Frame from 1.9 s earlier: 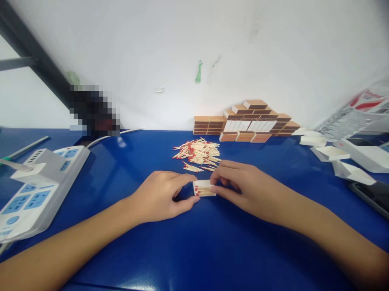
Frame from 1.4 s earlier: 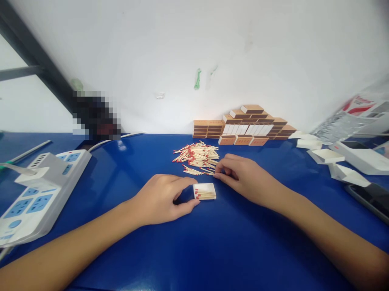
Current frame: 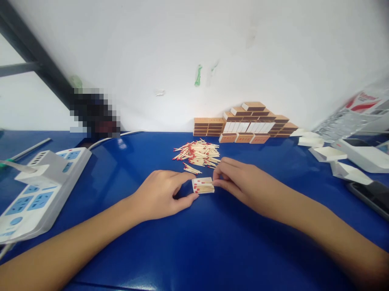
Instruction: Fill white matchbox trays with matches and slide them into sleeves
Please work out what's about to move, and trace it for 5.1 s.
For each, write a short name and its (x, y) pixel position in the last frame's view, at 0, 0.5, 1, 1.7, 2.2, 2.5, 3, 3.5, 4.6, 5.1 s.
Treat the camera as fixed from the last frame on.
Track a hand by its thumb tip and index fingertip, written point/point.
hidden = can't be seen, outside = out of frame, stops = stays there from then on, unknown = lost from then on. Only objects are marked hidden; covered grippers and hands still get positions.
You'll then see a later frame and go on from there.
white matchbox tray: (203, 186) (205, 188) (205, 189) (205, 186) (206, 192) (208, 196) (205, 192) (205, 190) (206, 192) (206, 194)
small bunch of red-tipped matches: (192, 170) (192, 170) (192, 170) (192, 170) (192, 170) (192, 168) (204, 175) (215, 173) (212, 173) (215, 173)
left hand: (195, 194)/(198, 181) (196, 195)/(197, 183) (196, 196)/(197, 183) (195, 195)/(196, 182) (197, 200)/(197, 187) (197, 205)/(197, 193) (196, 201)/(196, 187) stops
right hand: (217, 180)/(219, 185) (214, 185)/(215, 189) (212, 183)/(213, 189) (221, 169)/(225, 173) (210, 175)/(211, 178) (192, 170)/(199, 170) (209, 174)/(216, 178) (224, 174)/(227, 177) (214, 177)/(216, 181) (225, 168)/(213, 167)

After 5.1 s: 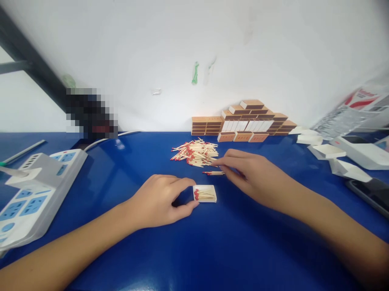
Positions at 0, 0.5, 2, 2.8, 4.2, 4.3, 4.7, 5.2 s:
white matchbox tray: (205, 194) (202, 182) (202, 187) (203, 188) (204, 188) (204, 190) (204, 189) (207, 195)
small bunch of red-tipped matches: (213, 173) hidden (209, 173) (203, 185) (203, 187) (203, 188) (203, 188) hidden
left hand: (195, 200)/(196, 187) (192, 191)/(192, 179) (192, 194)/(193, 184) (194, 196)/(193, 185) (195, 198)/(194, 186) (195, 198)/(194, 186) (194, 197)/(194, 185) (196, 200)/(196, 188)
right hand: (224, 167)/(211, 167) (207, 173)/(207, 178) (217, 171)/(220, 174) (211, 184)/(213, 186) (212, 187)/(216, 194) (211, 188)/(215, 194) (214, 184)/(210, 190) (198, 169)/(202, 170)

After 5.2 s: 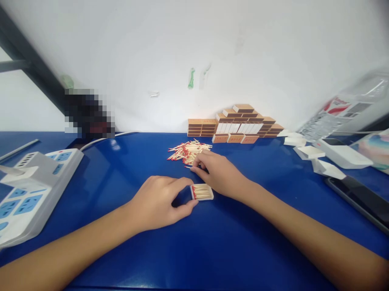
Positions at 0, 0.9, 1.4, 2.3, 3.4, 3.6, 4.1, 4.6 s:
white matchbox tray: (202, 192) (200, 190) (199, 189) stops
red-tipped match: hidden hidden (206, 164) (214, 176) stops
pair of red-tipped matches: hidden (205, 163) (206, 161) (236, 198) (218, 184) (216, 183) stops
right hand: (194, 168)/(197, 170) (210, 165)/(214, 164) (213, 164)/(215, 167) (236, 190)/(231, 187) (221, 181)/(224, 186) (217, 180)/(220, 185) stops

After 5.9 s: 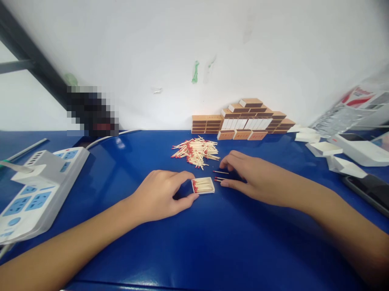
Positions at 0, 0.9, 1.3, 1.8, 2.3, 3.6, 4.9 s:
red-tipped match: (221, 171) (218, 173) (204, 183) hidden hidden hidden hidden
pair of red-tipped matches: (220, 179) (220, 179) (219, 179) (218, 178) (204, 182) hidden hidden
right hand: (222, 181)/(224, 174) (220, 171)/(228, 178) (210, 179)/(211, 181) (222, 175)/(227, 181) (207, 183)/(209, 184) (204, 167)/(210, 170) (203, 161)/(194, 165)

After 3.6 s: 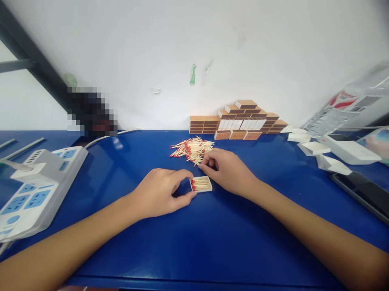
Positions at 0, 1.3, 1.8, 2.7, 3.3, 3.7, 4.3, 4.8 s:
few red-tipped matches: hidden (191, 156) (199, 158) (198, 180) (199, 184) (199, 184) hidden hidden
right hand: (201, 166)/(206, 169) (200, 160)/(191, 164) (199, 161)/(201, 164) (203, 179)/(206, 184) (204, 184)/(206, 189) (203, 184)/(207, 188) (203, 166)/(209, 171) (204, 169)/(209, 174)

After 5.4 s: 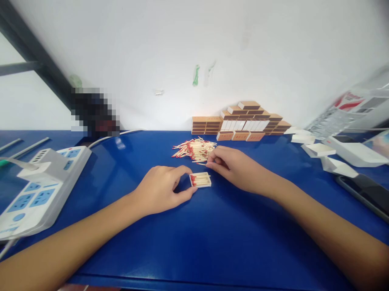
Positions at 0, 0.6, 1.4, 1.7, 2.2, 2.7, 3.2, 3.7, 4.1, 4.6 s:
red-tipped match: (203, 164) (200, 176) hidden hidden hidden hidden hidden hidden hidden hidden
red-tipped match: hidden hidden (208, 154) (201, 175) hidden hidden hidden hidden hidden hidden
few red-tipped matches: hidden hidden hidden hidden (211, 151) (212, 152) (214, 150) (200, 177) stops
right hand: (209, 164)/(215, 169) (206, 174)/(208, 179) (214, 155)/(216, 157) (212, 173)/(214, 177) (215, 152)/(215, 151) (215, 151)/(216, 153) (217, 151)/(219, 153) (205, 178)/(207, 180) (205, 178)/(210, 181) (207, 174)/(208, 179)

